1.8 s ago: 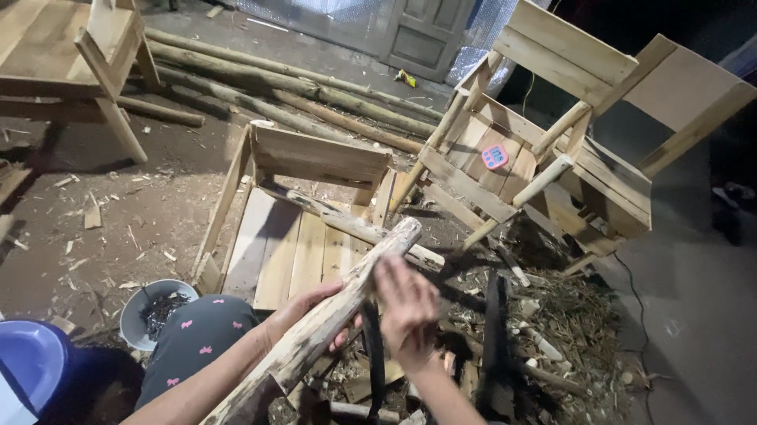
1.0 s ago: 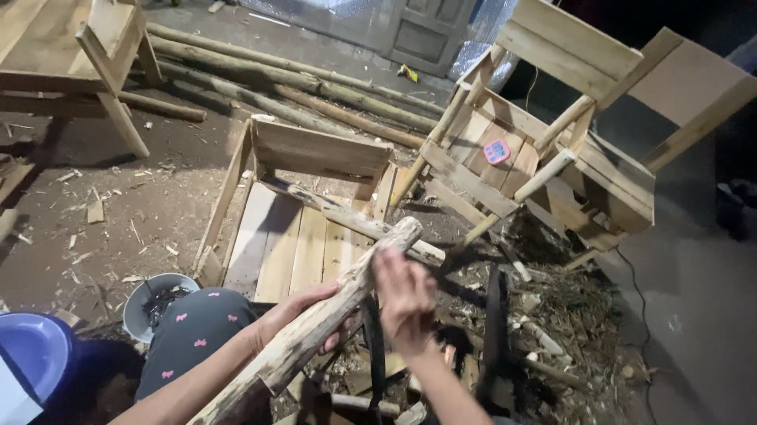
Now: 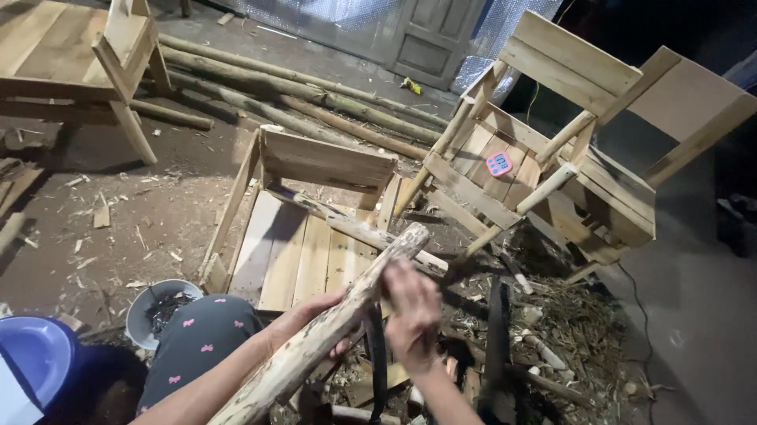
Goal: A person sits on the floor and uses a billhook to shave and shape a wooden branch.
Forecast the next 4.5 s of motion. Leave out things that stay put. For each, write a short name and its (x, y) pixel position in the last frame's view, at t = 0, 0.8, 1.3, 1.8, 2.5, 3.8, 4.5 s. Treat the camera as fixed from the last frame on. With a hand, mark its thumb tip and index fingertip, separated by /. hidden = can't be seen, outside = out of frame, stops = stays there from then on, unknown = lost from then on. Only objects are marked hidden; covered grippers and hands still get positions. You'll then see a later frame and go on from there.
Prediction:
peeled wooden branch: (319, 333) (283, 300) (288, 307) (301, 314) (287, 324) (294, 342) (300, 350)
dark curved billhook: (378, 354) (378, 354) (378, 354) (379, 351) (398, 320) (325, 321) (346, 303)
small piece of sandpaper: (386, 281) (353, 267) (326, 271) stops
left hand: (343, 297)/(365, 310) (291, 243)/(322, 256) (292, 252)/(307, 257) (312, 269)/(323, 281) (306, 271)/(331, 279) (325, 283)/(342, 292) (328, 298)/(343, 313)
right hand: (396, 290)/(390, 265) (366, 282)/(362, 266) (375, 299)/(379, 300) (382, 340)/(372, 357) (394, 332)/(384, 337) (332, 359)/(329, 361) (353, 341)/(358, 361)

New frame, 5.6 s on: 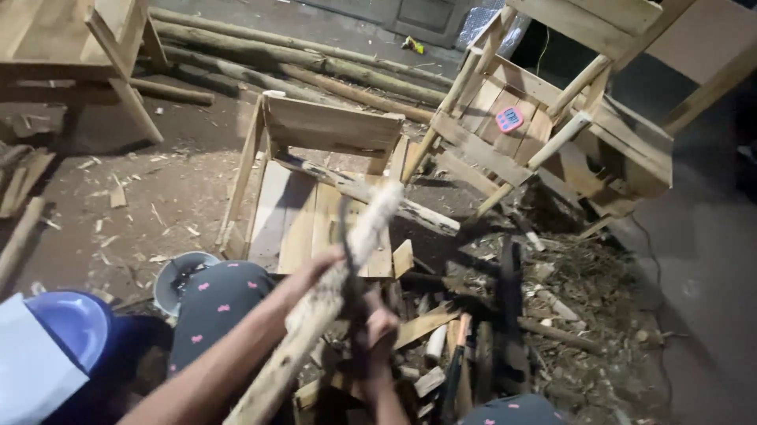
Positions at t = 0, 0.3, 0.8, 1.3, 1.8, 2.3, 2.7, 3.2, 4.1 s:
peeled wooden branch: (317, 309) (314, 306) (305, 307) (313, 306) (295, 309) (299, 307) (302, 308) (320, 318) (304, 310)
dark curved billhook: (352, 272) (357, 269) (344, 269) (360, 259) (334, 278) (337, 274) (333, 277) (393, 254) (353, 263)
left hand: (338, 257)/(351, 268) (334, 257)/(349, 270) (322, 262)/(338, 271) (335, 254)/(350, 258) (316, 253)/(332, 268) (320, 254)/(341, 267) (320, 264)/(337, 263) (331, 279)/(352, 291) (329, 257)/(346, 248)
right hand: (354, 305)/(361, 312) (360, 302)/(364, 313) (350, 308)/(354, 310) (381, 302)/(375, 312) (351, 326)/(345, 319) (336, 319)/(345, 322) (346, 315)/(343, 317) (394, 287)/(390, 291) (354, 302)/(360, 310)

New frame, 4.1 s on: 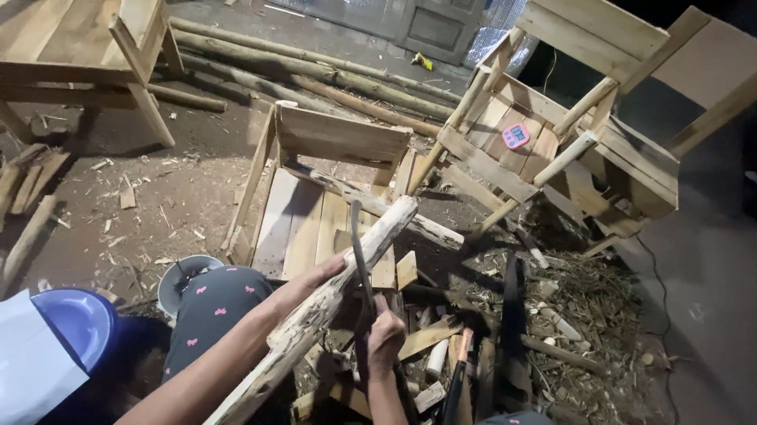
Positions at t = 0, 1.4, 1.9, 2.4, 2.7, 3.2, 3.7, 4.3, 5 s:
peeled wooden branch: (313, 314) (309, 321) (312, 319) (299, 318) (304, 316) (295, 322) (298, 330) (299, 337) (274, 319)
dark curved billhook: (362, 269) (343, 276) (358, 267) (344, 273) (411, 243) (396, 261) (402, 266) (353, 287) (389, 264)
left hand: (339, 262)/(355, 254) (336, 276)/(345, 258) (334, 285)/(341, 263) (322, 279)/(333, 256) (319, 282)/(336, 294) (320, 271)/(334, 276) (335, 274)/(355, 283) (343, 285)/(355, 262) (289, 261)/(293, 252)
right hand: (363, 308)/(369, 317) (376, 309)/(375, 317) (368, 300)/(370, 314) (353, 307)/(360, 310) (408, 272)/(407, 276) (395, 282)/(390, 292) (397, 293)/(400, 301) (360, 320)/(356, 332) (380, 294)/(406, 272)

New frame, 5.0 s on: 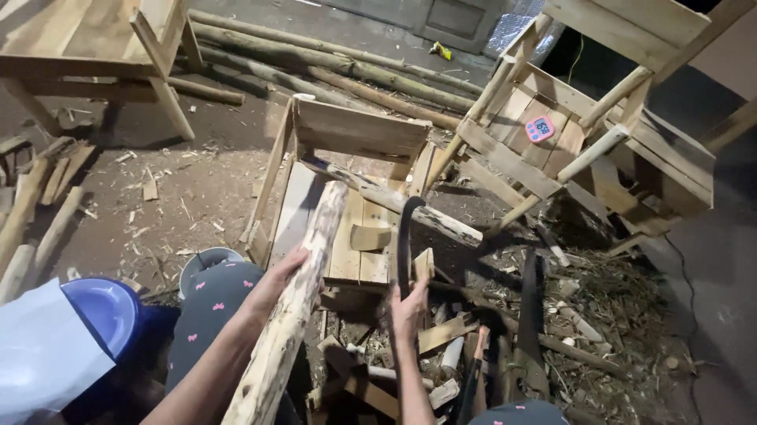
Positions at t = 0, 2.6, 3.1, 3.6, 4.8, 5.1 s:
peeled wooden branch: (289, 312) (300, 315) (301, 307) (315, 294) (320, 302) (348, 299)
dark curved billhook: (403, 257) (395, 293) stops
small piece of sandpaper: (369, 238) (369, 238) (369, 238) hidden (371, 237) (398, 238)
left hand: (304, 254)/(307, 245) (318, 262)/(327, 243) (318, 253)/(333, 265) (324, 250)/(349, 259) (328, 240)/(351, 264) (363, 237)/(378, 235)
right hand: (395, 288)/(421, 266) (478, 418)/outside (385, 267)/(369, 240) (371, 244)/(372, 225) (360, 250)/(367, 229) (383, 257)/(405, 225)

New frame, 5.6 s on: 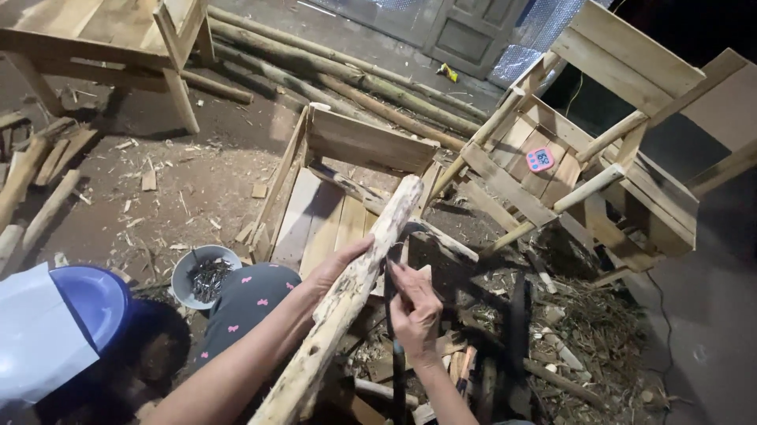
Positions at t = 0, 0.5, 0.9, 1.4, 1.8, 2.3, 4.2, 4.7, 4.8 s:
peeled wooden branch: (343, 302) (332, 307) (327, 320) (324, 327) (325, 332) (330, 329) (311, 330) stops
small piece of sandpaper: (394, 255) (398, 245) (433, 235) (437, 240) (438, 242) (405, 247) (398, 251) (390, 266) (405, 251)
left hand: (367, 244)/(379, 257) (356, 255)/(375, 278) (355, 278)/(379, 298) (356, 295)/(369, 321) (356, 295)/(376, 307) (353, 299)/(367, 271) (351, 296)/(373, 303) (345, 300)/(375, 299) (343, 299)/(374, 298)
right hand: (399, 298)/(393, 265) (402, 265)/(395, 252) (438, 268)/(434, 244) (441, 269)/(412, 254) (433, 269)/(436, 248) (408, 272)/(415, 252) (424, 289)/(406, 258) (407, 308)/(413, 268) (421, 284)/(411, 254)

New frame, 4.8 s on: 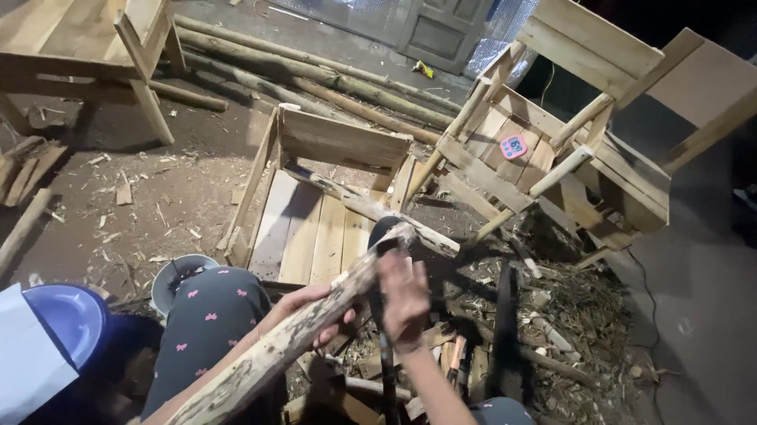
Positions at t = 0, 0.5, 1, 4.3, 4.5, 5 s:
peeled wooden branch: (296, 331) (298, 327) (303, 332) (326, 302) (312, 303) (314, 312)
small piece of sandpaper: (388, 247) (380, 260) (415, 241) (438, 214) (413, 222) (340, 278)
left hand: (328, 299)/(360, 296) (321, 290)/(356, 291) (322, 296)/(356, 308) (370, 256)/(379, 266) (364, 245)/(382, 259) (359, 249)/(372, 241)
right hand: (405, 279)/(394, 249) (392, 296)/(382, 278) (406, 276)/(406, 250) (430, 247)/(433, 226) (416, 273)/(408, 239) (389, 289)/(365, 263)

